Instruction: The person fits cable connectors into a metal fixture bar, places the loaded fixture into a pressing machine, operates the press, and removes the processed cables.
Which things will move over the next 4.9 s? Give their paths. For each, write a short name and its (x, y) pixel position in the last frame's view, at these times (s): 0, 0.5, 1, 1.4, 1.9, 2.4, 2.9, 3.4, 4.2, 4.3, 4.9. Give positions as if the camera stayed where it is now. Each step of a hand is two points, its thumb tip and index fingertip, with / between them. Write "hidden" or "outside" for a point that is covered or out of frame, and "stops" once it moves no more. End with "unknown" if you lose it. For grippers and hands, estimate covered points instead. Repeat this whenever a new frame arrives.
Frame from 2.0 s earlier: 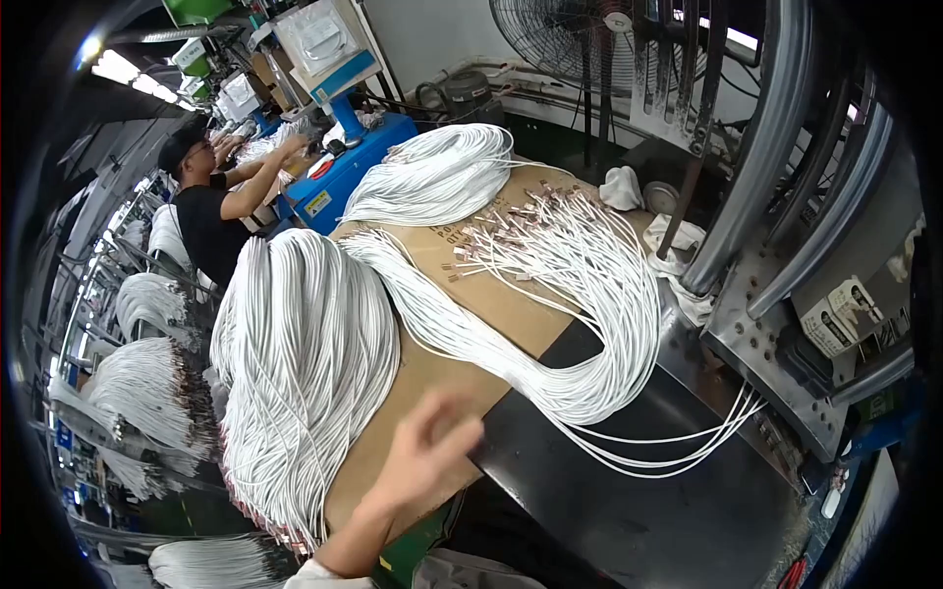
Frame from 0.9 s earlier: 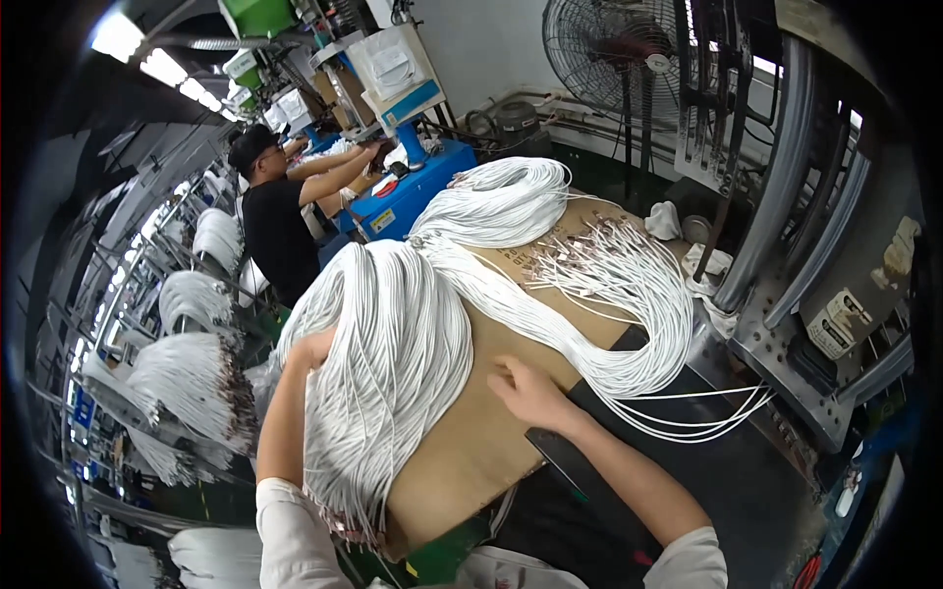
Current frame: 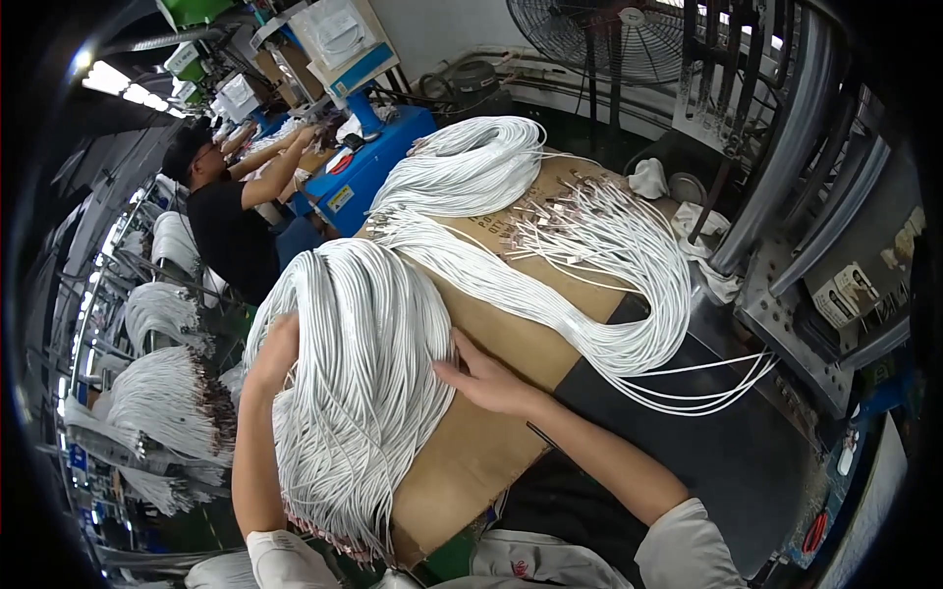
bundle of white cables with copper connectors: (287, 346) (210, 312) hidden hidden hidden (852, 233) (659, 448) (678, 419) (666, 412) (670, 413) (693, 426)
left hand: (304, 310)/(317, 319) (181, 285)/(213, 298) unknown
right hand: (437, 375)/(451, 334) (534, 429)/(531, 392) (531, 424)/(530, 389) (519, 438)/(507, 372) (671, 585)/(641, 557) outside/(689, 588) (743, 559)/(732, 558) (756, 506)/(741, 509) (735, 528)/(777, 454) (731, 533)/(774, 461) (762, 457)/(762, 435)

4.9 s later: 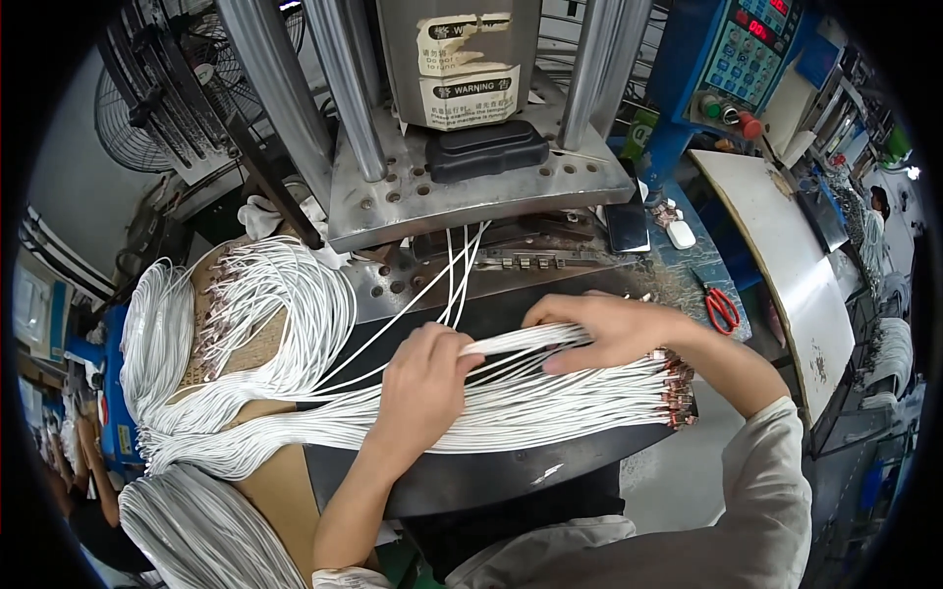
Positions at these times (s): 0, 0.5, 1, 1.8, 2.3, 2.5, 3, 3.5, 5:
metal fixture bar: (523, 262) (523, 262) (523, 262) (521, 274) (511, 284) (515, 288) (524, 292) (524, 309) (523, 303)
bunch of four white cables: (439, 302) (439, 302) (439, 302) (439, 302) (439, 302) (439, 302) (439, 302) (439, 302) (229, 272)
bunch of four white cables: (501, 343) (511, 332) (576, 312) (518, 399) (523, 406) (531, 402) (533, 406) (544, 404) (560, 364)
left hand: (481, 359)/(471, 350) (470, 353)/(464, 343) (548, 338)/(556, 347) (539, 345)/(543, 342) (545, 339)/(540, 342) (546, 338)/(543, 339) (534, 332)/(534, 334) (531, 329)/(541, 340) (206, 311)/(205, 296)
right hand: (557, 354)/(542, 326) (565, 356)/(570, 327) (647, 273)/(633, 284) (547, 295)/(556, 291) (543, 301)/(534, 311) (547, 302)/(537, 310) (543, 327)/(536, 315) (551, 335)/(543, 315) (557, 258)/(557, 240)

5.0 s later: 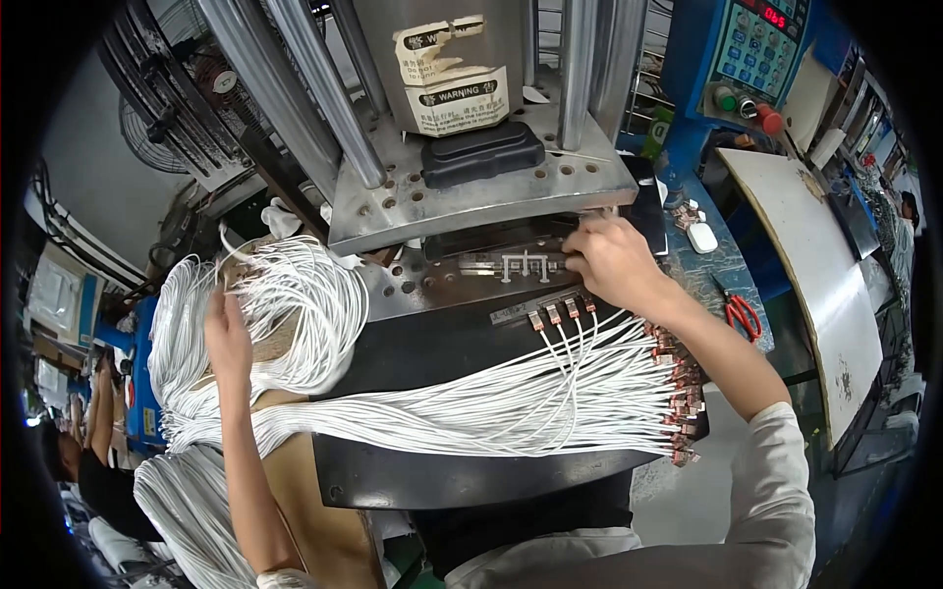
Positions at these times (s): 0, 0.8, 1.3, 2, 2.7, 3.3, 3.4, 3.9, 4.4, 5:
bunch of four white cables: (572, 368) (553, 344) (499, 325) (506, 274) (513, 303) (513, 303) (513, 303) (432, 279) (389, 307) (389, 307)
bunch of four white cables: hidden hidden hidden hidden hidden hidden hidden hidden (504, 340) (521, 297)
left hand: (236, 299)/(237, 286) (593, 360)/(563, 347) (522, 248)/(506, 254) (556, 326)/(542, 299) (438, 518)/(437, 505) (445, 507)/(456, 497) (488, 549)/(506, 542) (414, 327)/(427, 300) (460, 360)/(455, 349) (451, 333)/(461, 343)
right hand: (573, 261)/(574, 244) (574, 293)/(562, 281) (565, 166)/(550, 155) (536, 230)/(507, 193) (646, 483)/(625, 471) (620, 465)/(593, 452) (569, 500)/(556, 498) (582, 347)/(577, 341) (574, 336)/(567, 319) (614, 325)/(609, 313)

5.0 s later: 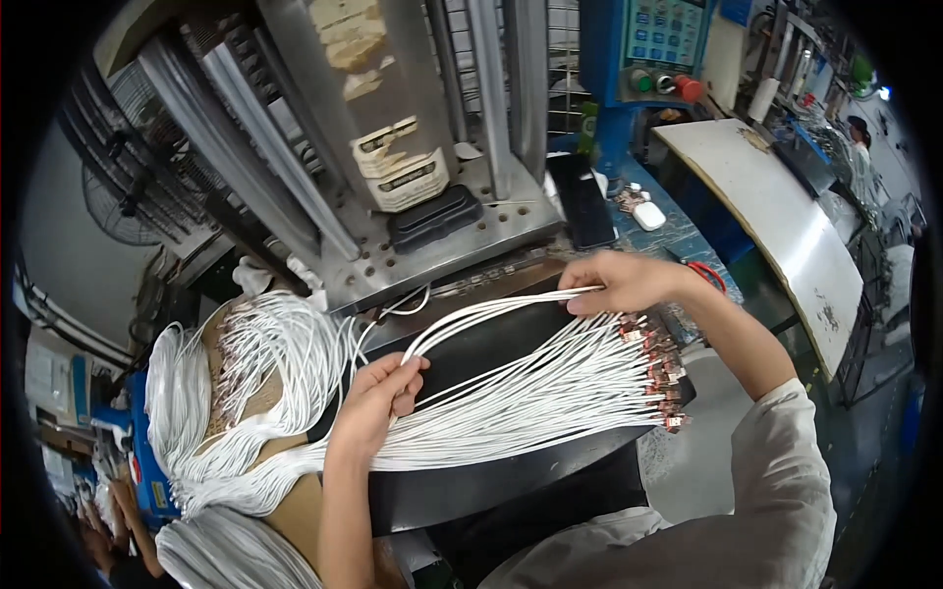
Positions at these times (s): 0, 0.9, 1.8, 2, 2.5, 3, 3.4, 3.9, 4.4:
metal fixture bar: (474, 281) (466, 296) (470, 301) (464, 301) (476, 314) (482, 327) (489, 311) stops
bunch of four white cables: (361, 331) (361, 331) (361, 331) (361, 331) (361, 331) (361, 331) (361, 331) (344, 350) (351, 330)
bunch of four white cables: (471, 312) (497, 424) (505, 407) (502, 406) (510, 408) (525, 409) (535, 372) stops
left hand: (414, 360)/(426, 367) (496, 358)/(511, 353) (504, 354)/(507, 351) (497, 345)/(502, 343) (497, 351)/(507, 352) (502, 352)/(509, 369) (474, 342)/(473, 358) (455, 291)/(450, 277) (447, 268)/(444, 249)
right hand: (567, 317)/(561, 307) (500, 307)/(504, 277) (503, 305)/(500, 321) (500, 308)/(495, 319) (513, 339)/(502, 323) (516, 345)/(508, 323) (525, 320)/(509, 300) (512, 236)/(507, 224) (482, 209)/(479, 194)

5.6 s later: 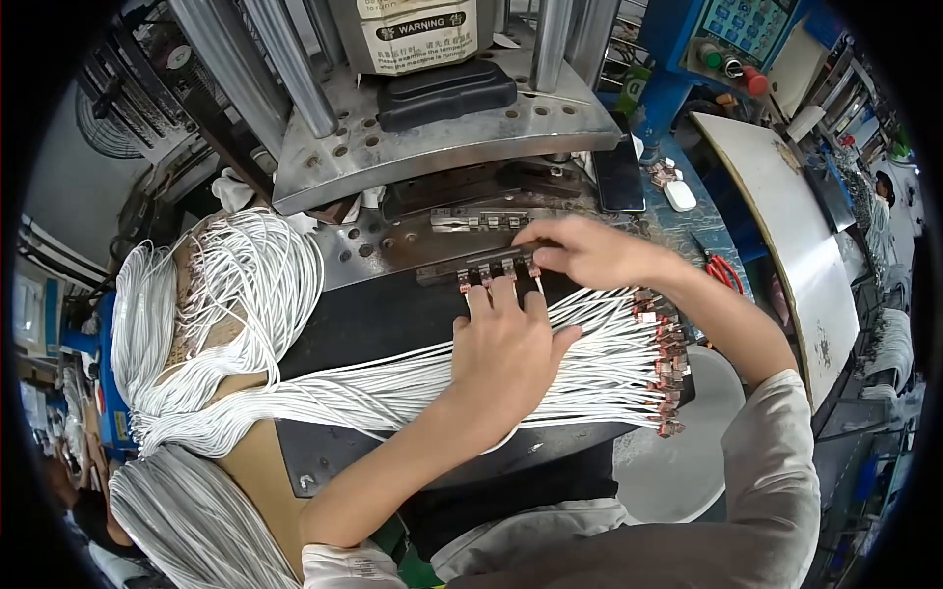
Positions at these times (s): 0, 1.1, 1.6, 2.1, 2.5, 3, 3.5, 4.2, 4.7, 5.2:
bundle of white cables with molded ends: (265, 342) (265, 342) (265, 342) (265, 342) (265, 342) (265, 342) (265, 342) (256, 357) (205, 298) hidden
bunch of four white cables: (265, 331) (265, 331) (265, 331) (265, 331) (265, 331) (265, 331) (265, 331) (265, 331) (302, 296) (291, 293)
bunch of four white cables: (505, 309) (463, 290) (465, 278) (472, 276) (473, 284) (458, 268) stops
left hand: (565, 338)/(533, 325) (478, 194)/(461, 186) (385, 212)/(383, 198) (405, 207)/(407, 174) (409, 203)/(410, 168) (428, 540)/(452, 519) (427, 488)/(426, 477) (250, 380)/(233, 340) (188, 348)/(177, 320) unknown
right hand: (541, 256)/(531, 247) (504, 146)/(503, 129) (416, 185)/(429, 173) (430, 193)/(448, 191) (434, 203)/(444, 194) (598, 491)/(589, 484) (615, 434)/(598, 410) (442, 515)/(401, 467) (314, 322)/(337, 247) (333, 333)/(298, 313)

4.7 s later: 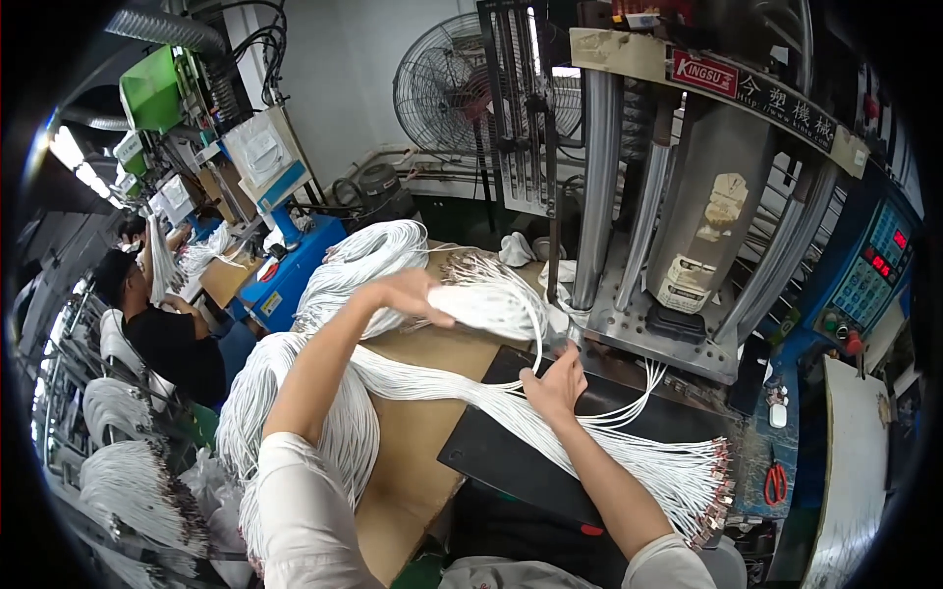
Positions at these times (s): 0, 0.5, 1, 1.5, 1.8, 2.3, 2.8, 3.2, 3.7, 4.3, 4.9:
bundle of white cables with molded ends: (471, 306) (367, 101) (276, 107) (378, 250) (384, 251) (379, 259) stops
bunch of four white cables: (536, 353) (529, 346) (487, 340) (478, 335) (484, 332) (492, 334) stops
bunch of four white cables: (645, 398) (645, 398) (645, 398) (645, 398) (645, 398) (645, 398) (562, 352) (577, 360) stops
left hand: (445, 325)/(435, 300) (313, 41)/(312, 81) (289, 53)/(251, 64) (403, 264)/(380, 237) (395, 258)/(378, 232) (618, 429)/(627, 421) (581, 395)/(587, 385) (600, 430)/(601, 420) (596, 415)/(600, 408) (594, 415)/(599, 407) (606, 414)/(609, 407)
right hand: (529, 372)/(571, 340) (533, 387)/(520, 360) (515, 389)/(512, 377) (516, 380)/(509, 364) (514, 381)/(519, 353) (619, 515)/(626, 444) (644, 479)/(650, 446) (643, 460)/(654, 445) (643, 458)/(648, 432) (667, 460)/(669, 428) (665, 438)/(665, 418)

